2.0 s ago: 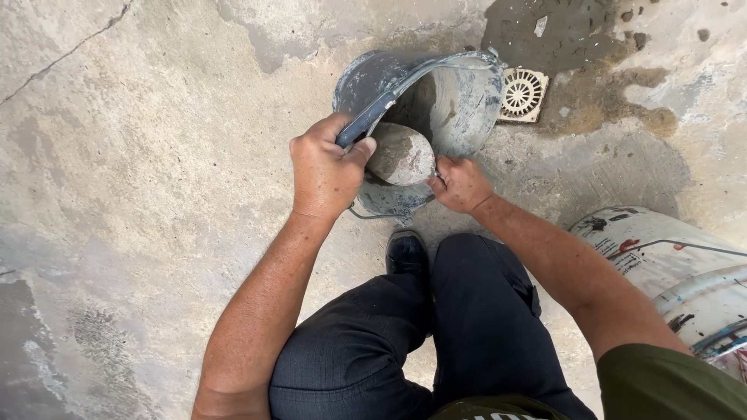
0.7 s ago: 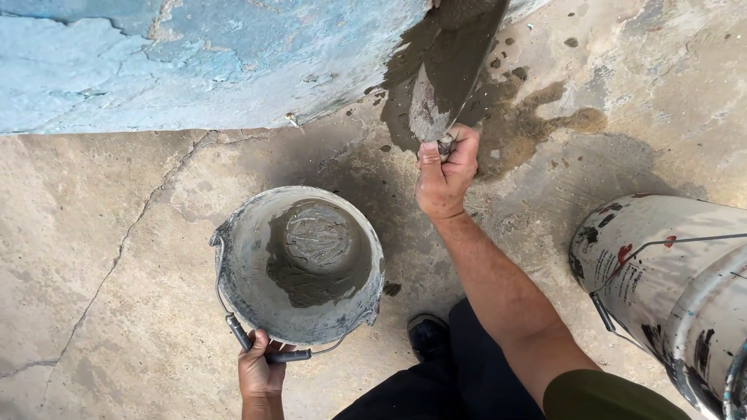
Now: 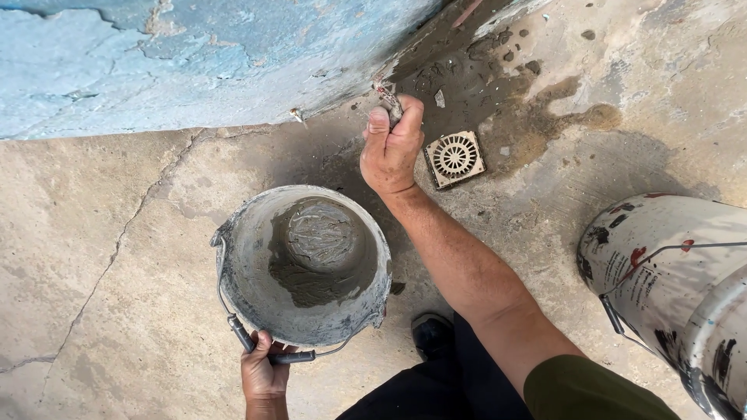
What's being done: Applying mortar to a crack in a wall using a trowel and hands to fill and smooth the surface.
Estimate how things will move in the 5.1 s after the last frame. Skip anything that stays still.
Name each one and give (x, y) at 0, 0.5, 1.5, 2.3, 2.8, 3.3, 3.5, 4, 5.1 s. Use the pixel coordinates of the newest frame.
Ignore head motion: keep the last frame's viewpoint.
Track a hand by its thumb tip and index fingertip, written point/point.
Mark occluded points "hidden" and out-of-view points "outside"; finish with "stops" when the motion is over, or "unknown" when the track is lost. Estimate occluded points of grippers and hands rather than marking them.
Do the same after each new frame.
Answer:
gray mortar bucket: (305, 265) (307, 265) (306, 263) (305, 266) (303, 266) (306, 266) (306, 268) (271, 292) (223, 383)
wooden-handled trowel: (399, 61) (379, 72) (391, 66) (406, 81) (383, 61) (355, 103) (401, 106) (375, 87) (331, 8)
left hand: (265, 330)/(259, 338) (264, 329)/(261, 335) (265, 329)/(262, 335) (263, 331)/(258, 337) (264, 330)/(260, 336) (263, 330)/(260, 336) (264, 330)/(261, 336) (292, 361)/(307, 357) outside
right hand: (380, 111)/(388, 106) (353, 133)/(374, 121) (368, 114)/(385, 104) (391, 128)/(394, 124) (355, 120)/(366, 114) (360, 161)/(377, 146) (381, 166)/(390, 158) (341, 153)/(338, 168) (209, 183)/(216, 224)

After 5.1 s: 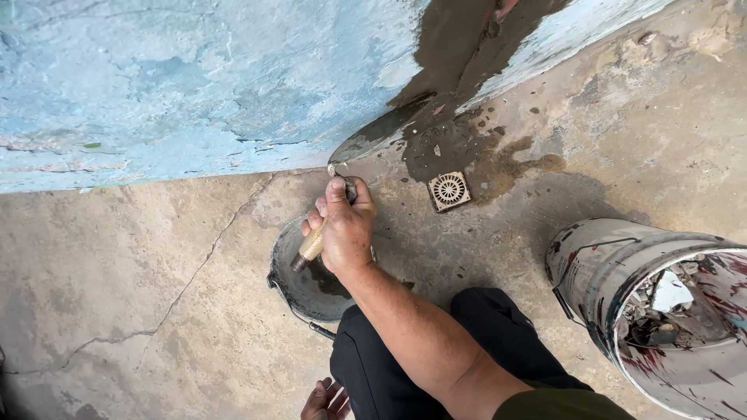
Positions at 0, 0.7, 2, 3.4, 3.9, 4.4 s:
gray mortar bucket: (315, 271) (315, 271) (335, 334) (332, 295) (329, 276) (326, 271)
wooden-handled trowel: (368, 138) (359, 168) (415, 271) (417, 184) (397, 150) (403, 141)
left hand: (317, 379)/(329, 383) (329, 383)/(342, 381) (322, 332)/(315, 328) (320, 320)/(292, 328) (324, 328)/(286, 333) (325, 325)/(285, 330)
right hand: (335, 179)/(334, 191) (325, 251)/(329, 245) (449, 272)/(457, 264) (419, 206)/(410, 214) (392, 165)/(382, 171) (393, 169)/(388, 159)

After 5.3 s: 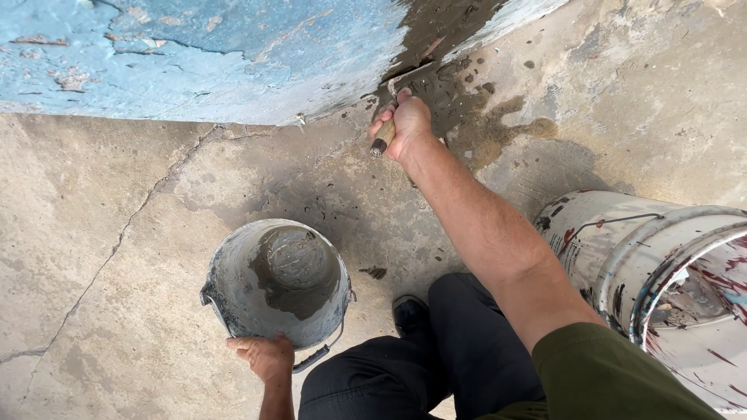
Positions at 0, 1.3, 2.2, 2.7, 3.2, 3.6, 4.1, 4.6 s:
gray mortar bucket: (279, 283) (278, 283) (322, 260) (298, 255) (284, 273) stops
wooden-handled trowel: (404, 77) (429, 134) (368, 253) (461, 207) (429, 153) (424, 136) (412, 134) (425, 126)
left hand: (278, 333)/(226, 345) (278, 335)/(228, 345) (279, 307)/(263, 298) (262, 317)/(249, 311) (280, 326)/(265, 330) (283, 324)/(264, 326) stops
right hand: (401, 93)/(394, 103) (424, 176)/(406, 194) (405, 268)/(419, 256) (496, 232)/(508, 222) (462, 178)/(475, 178) (436, 174)/(440, 185) (410, 172)/(416, 175) (428, 164)/(430, 168)

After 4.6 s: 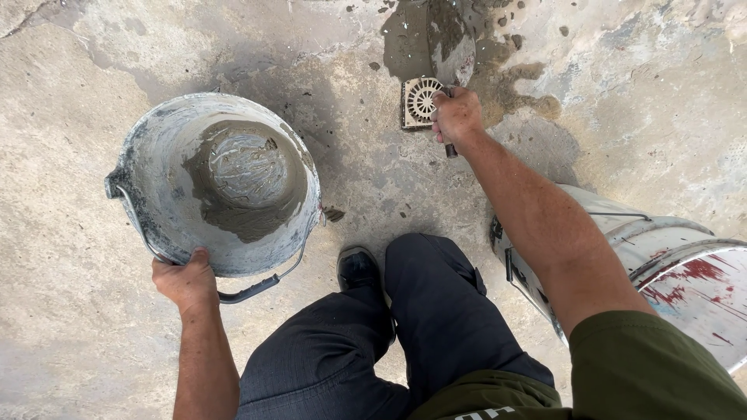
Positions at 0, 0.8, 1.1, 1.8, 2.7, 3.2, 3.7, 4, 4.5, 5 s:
gray mortar bucket: (218, 184) (218, 184) (219, 186) (218, 186) (224, 181) (248, 171) (252, 171) (230, 167) (220, 173) (215, 178)
wooden-handled trowel: (451, 49) (473, 50) (465, 43) (523, 53) (478, 97) (363, 162) (401, 184) (500, 132) (503, 72) (504, 59)
left hand: (206, 245)/(175, 243) (206, 249)/(175, 244) (204, 249)/(175, 245) (205, 249)/(173, 245) (205, 242)/(165, 244) (190, 235)/(172, 235) (187, 229)/(168, 227) (187, 231)/(161, 229) (192, 224)/(166, 222) (192, 222)/(167, 221)
right hand: (438, 97)/(436, 105) (460, 98)/(455, 107) (451, 93)/(447, 104) (499, 99)/(489, 108) (465, 152)/(476, 149) (411, 206)/(408, 212) (458, 200)/(453, 212) (534, 176)/(536, 171) (537, 92)/(556, 109) (538, 76)/(555, 93)

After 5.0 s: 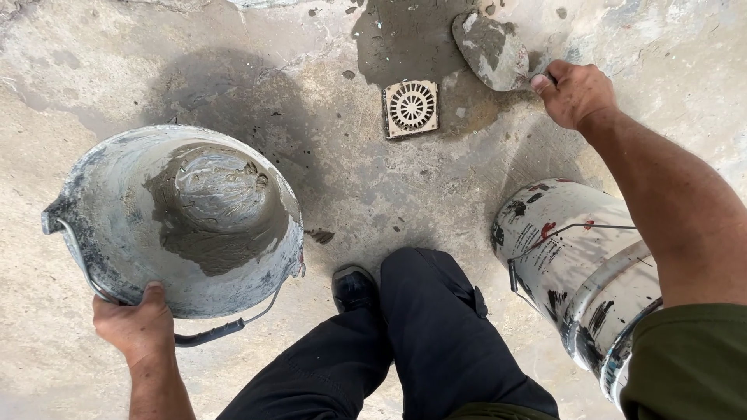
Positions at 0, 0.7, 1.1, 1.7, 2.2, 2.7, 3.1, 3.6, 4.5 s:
gray mortar bucket: (180, 222) (181, 217) (194, 217) (245, 234) (266, 247) (260, 254) (260, 252) (262, 248) (266, 254)
wooden-handled trowel: (493, 54) (501, 25) (506, 8) (321, 256) (324, 270) (372, 241) (382, 259) (335, 267) (275, 274)
left hand: (159, 276)/(130, 280) (160, 276)/(129, 277) (163, 282)/(132, 287) (187, 308)/(167, 311) (215, 306)/(195, 306) (198, 310)/(182, 308) (192, 304)/(170, 297) (195, 294)/(166, 281) (200, 285)/(178, 277)

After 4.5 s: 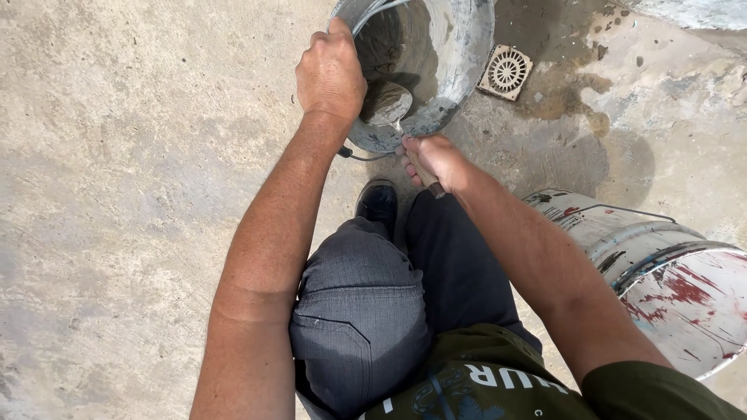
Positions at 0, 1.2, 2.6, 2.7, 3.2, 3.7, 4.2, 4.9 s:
gray mortar bucket: (411, 68) (422, 70) (422, 70) (420, 69) (420, 71) (413, 71) (392, 69) (406, 70)
wooden-handled trowel: (388, 105) (411, 99) (409, 100) (413, 100) (408, 98) (393, 99) (413, 79) (392, 98)
left hand: (335, 71)/(339, 43) (341, 79)/(353, 58) (349, 81)/(360, 63) (350, 79)/(360, 62) (348, 83)/(360, 65) (326, 88)/(337, 58) (310, 91)/(303, 77) (332, 105)/(330, 88)
right hand: (410, 141)/(405, 154) (463, 148)/(450, 142) (445, 138)/(439, 141) (447, 142)/(441, 142) (441, 137)/(434, 139) (430, 126)/(422, 131) (453, 113)/(459, 130) (433, 125)/(431, 131)

